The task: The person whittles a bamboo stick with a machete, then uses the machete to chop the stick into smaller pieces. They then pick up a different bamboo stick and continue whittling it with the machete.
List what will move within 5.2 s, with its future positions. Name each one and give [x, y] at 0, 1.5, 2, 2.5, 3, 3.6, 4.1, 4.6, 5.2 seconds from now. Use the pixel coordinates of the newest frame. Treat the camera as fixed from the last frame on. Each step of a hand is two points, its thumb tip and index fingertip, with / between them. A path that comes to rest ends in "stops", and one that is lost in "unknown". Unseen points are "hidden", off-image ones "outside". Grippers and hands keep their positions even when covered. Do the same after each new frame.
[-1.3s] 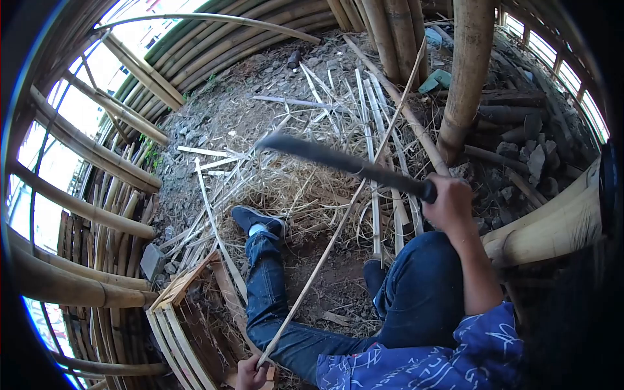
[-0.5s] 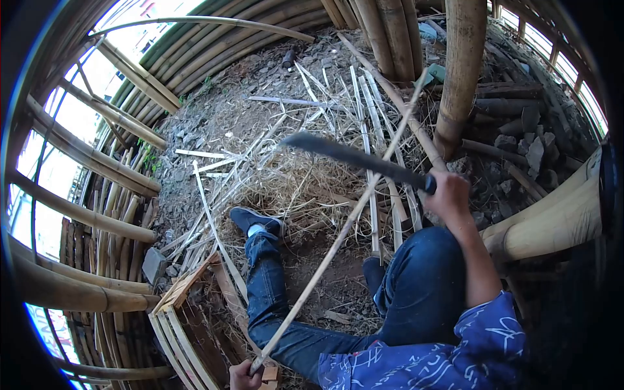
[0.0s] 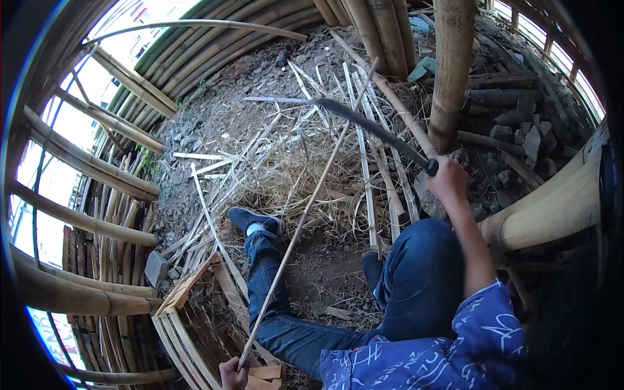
machete with a dark handle: [382, 134] [386, 136] [398, 150] [364, 149] [366, 146] [208, 123] [249, 277] [254, 280] [261, 289]
long split bamboo stick: [311, 203] [275, 200] [324, 214] [326, 235] [299, 284] [206, 247] [230, 213] [251, 212] [260, 214]
left hand: [243, 362]/[245, 362] [260, 362]/[266, 370] [294, 360]/[309, 359] [324, 344]/[325, 349] [297, 346]/[293, 347] [275, 339]/[279, 331] [307, 324]/[300, 318] [312, 317]/[300, 314] [311, 323]/[302, 314]
right hand: [432, 170]/[433, 163] [416, 168]/[419, 165] [409, 183]/[413, 184] [398, 198]/[403, 199] [398, 190]/[402, 190] [290, 201]/[292, 194] [317, 255]/[305, 245] [321, 259]/[307, 247] [324, 262]/[316, 249]

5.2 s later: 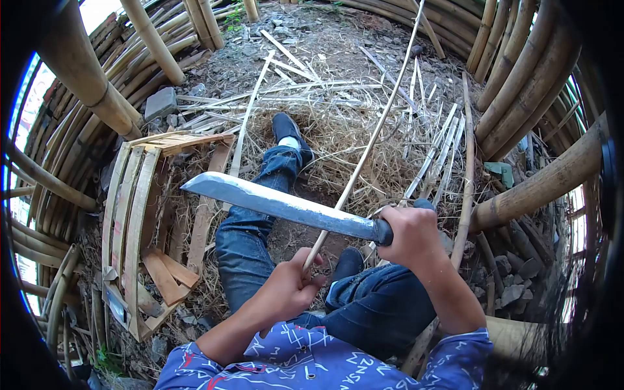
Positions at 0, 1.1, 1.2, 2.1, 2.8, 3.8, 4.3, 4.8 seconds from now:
machete with a dark handle: [297, 211] [380, 149] [345, 171] [347, 164] [363, 257] [471, 176] [428, 201] [517, 175]
long split bamboo stick: [369, 151] [392, 196] [393, 188] [387, 174] [445, 238] [444, 242] [439, 245] [430, 246]
left hand: [322, 280]/[318, 265] [317, 301]/[315, 288] [321, 295]/[320, 283] [311, 299]/[315, 279] [341, 321]/[351, 302] [319, 320]/[333, 298] [309, 322]/[323, 300] [268, 325]/[281, 307]
right hand: [379, 236]/[386, 222] [429, 199]/[433, 194] [413, 209]/[417, 201] [416, 203]/[418, 198] [423, 294]/[432, 286] [490, 244]/[491, 245] [472, 262]/[476, 258] [515, 228]/[514, 228]

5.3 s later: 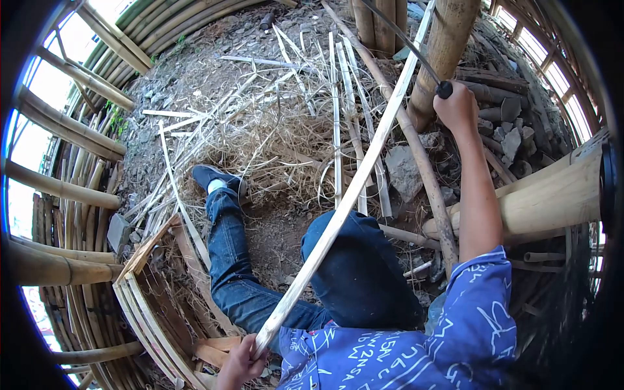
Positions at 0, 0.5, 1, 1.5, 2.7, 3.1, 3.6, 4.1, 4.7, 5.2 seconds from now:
machete with a dark handle: [400, 35] [384, 39] [375, 46] [364, 77] [354, 96] [336, 132] [352, 119] [356, 106] [338, 141] [344, 119]
long split bamboo stick: [364, 171] [352, 170] [342, 168] [351, 185] [324, 194] [324, 205] [314, 216] [306, 222] [305, 228] [298, 224]
left hand: [261, 355]/[259, 344] [246, 351]/[241, 339] [237, 349]/[232, 338] [244, 367]/[243, 363] [223, 358]/[219, 353] [213, 360]/[210, 355] [201, 360]/[204, 354] [199, 365]/[196, 358] [197, 373]/[194, 365] [196, 367]/[193, 360]
right hand: [440, 88]/[441, 88] [446, 91]/[447, 91] [437, 93]/[439, 91] [442, 124]/[443, 119] [420, 136]/[422, 129] [416, 153]/[417, 146] [414, 153]/[417, 143] [409, 144]/[413, 137] [398, 151]/[403, 144] [392, 160]/[394, 153]

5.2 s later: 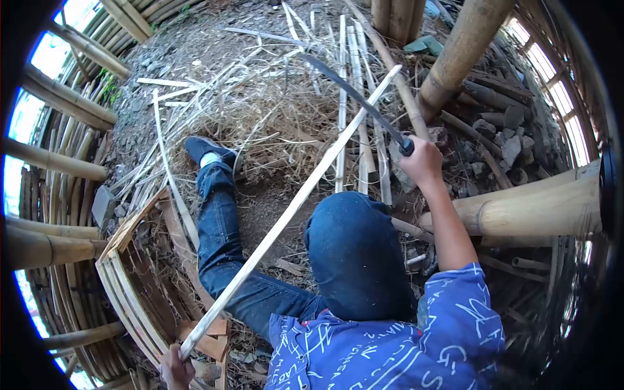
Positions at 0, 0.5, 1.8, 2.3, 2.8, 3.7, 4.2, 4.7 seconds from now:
machete with a dark handle: [359, 99] [326, 55] [295, 112] [295, 121] [298, 124] [294, 130] [285, 160] [302, 207]
long split bamboo stick: [295, 205] [223, 146] [239, 185] [242, 181] [243, 181] [241, 134] [302, 134] [413, 146]
left hand: [182, 355]/[180, 348] [247, 284]/[245, 283] [280, 247]/[280, 247] [278, 245]/[286, 249] [273, 243]/[284, 248] [265, 249]/[269, 250] [307, 264]/[294, 258] [348, 289]/[336, 275]
right hand: [404, 148]/[406, 142] [379, 155]/[385, 150] [382, 167]/[387, 156] [384, 164]/[389, 157] [386, 165]/[390, 158] [386, 169]/[390, 161] [386, 183]/[388, 169] [403, 214]/[405, 193]

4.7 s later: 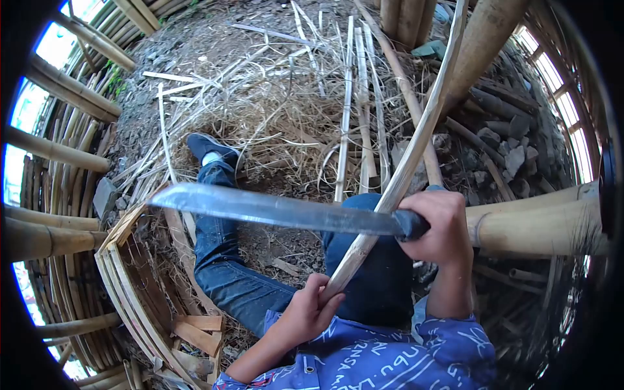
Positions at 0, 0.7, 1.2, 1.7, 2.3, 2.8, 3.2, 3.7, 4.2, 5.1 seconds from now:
machete with a dark handle: [297, 214] [371, 131] [393, 120] [407, 120] [360, 144] [333, 200] [340, 179] [365, 114] [336, 170] [372, 106]
long split bamboo stick: [413, 156] [394, 167] [399, 168] [405, 172] [395, 168] [389, 177] [384, 173] [379, 172] [381, 178] [379, 184]
left hand: [340, 296]/[329, 282] [340, 296]/[332, 283] [336, 296]/[329, 281] [336, 294]/[331, 279] [336, 298]/[330, 284] [339, 301]/[329, 282] [342, 302]/[330, 281] [340, 303]/[329, 282] [337, 305]/[327, 282] [334, 307]/[322, 283]
right hand: [399, 226]/[402, 206] [443, 200]/[441, 211] [451, 187]/[448, 211] [455, 192]/[445, 217] [410, 220]/[430, 208] [422, 218]/[433, 204] [433, 183]/[440, 166] [446, 149]/[454, 146] [430, 183]/[435, 170] [451, 134]/[457, 125]

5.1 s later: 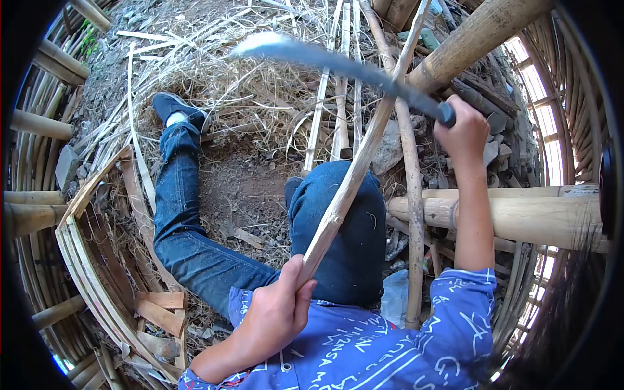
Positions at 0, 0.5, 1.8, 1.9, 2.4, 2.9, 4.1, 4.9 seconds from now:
machete with a dark handle: [361, 72] [319, 103] [403, 42] [400, 36] [288, 170] [325, 91] [376, 36] [322, 81]
long split bamboo stick: [368, 148] [363, 149] [357, 156] [356, 152] [346, 153] [340, 161] [348, 146] [342, 135]
left hand: [313, 284]/[300, 256] [311, 285]/[298, 262] [305, 300]/[293, 275] [309, 298]/[296, 273] [305, 272]/[300, 250] [304, 276]/[300, 252] [290, 303]/[284, 278] [260, 306]/[251, 277]
right hand: [440, 112]/[447, 104] [413, 148]/[420, 142] [446, 93]/[448, 97] [442, 93]/[443, 96] [383, 180]/[397, 170] [407, 130]/[416, 124] [427, 79]/[430, 81] [407, 99]/[413, 98]

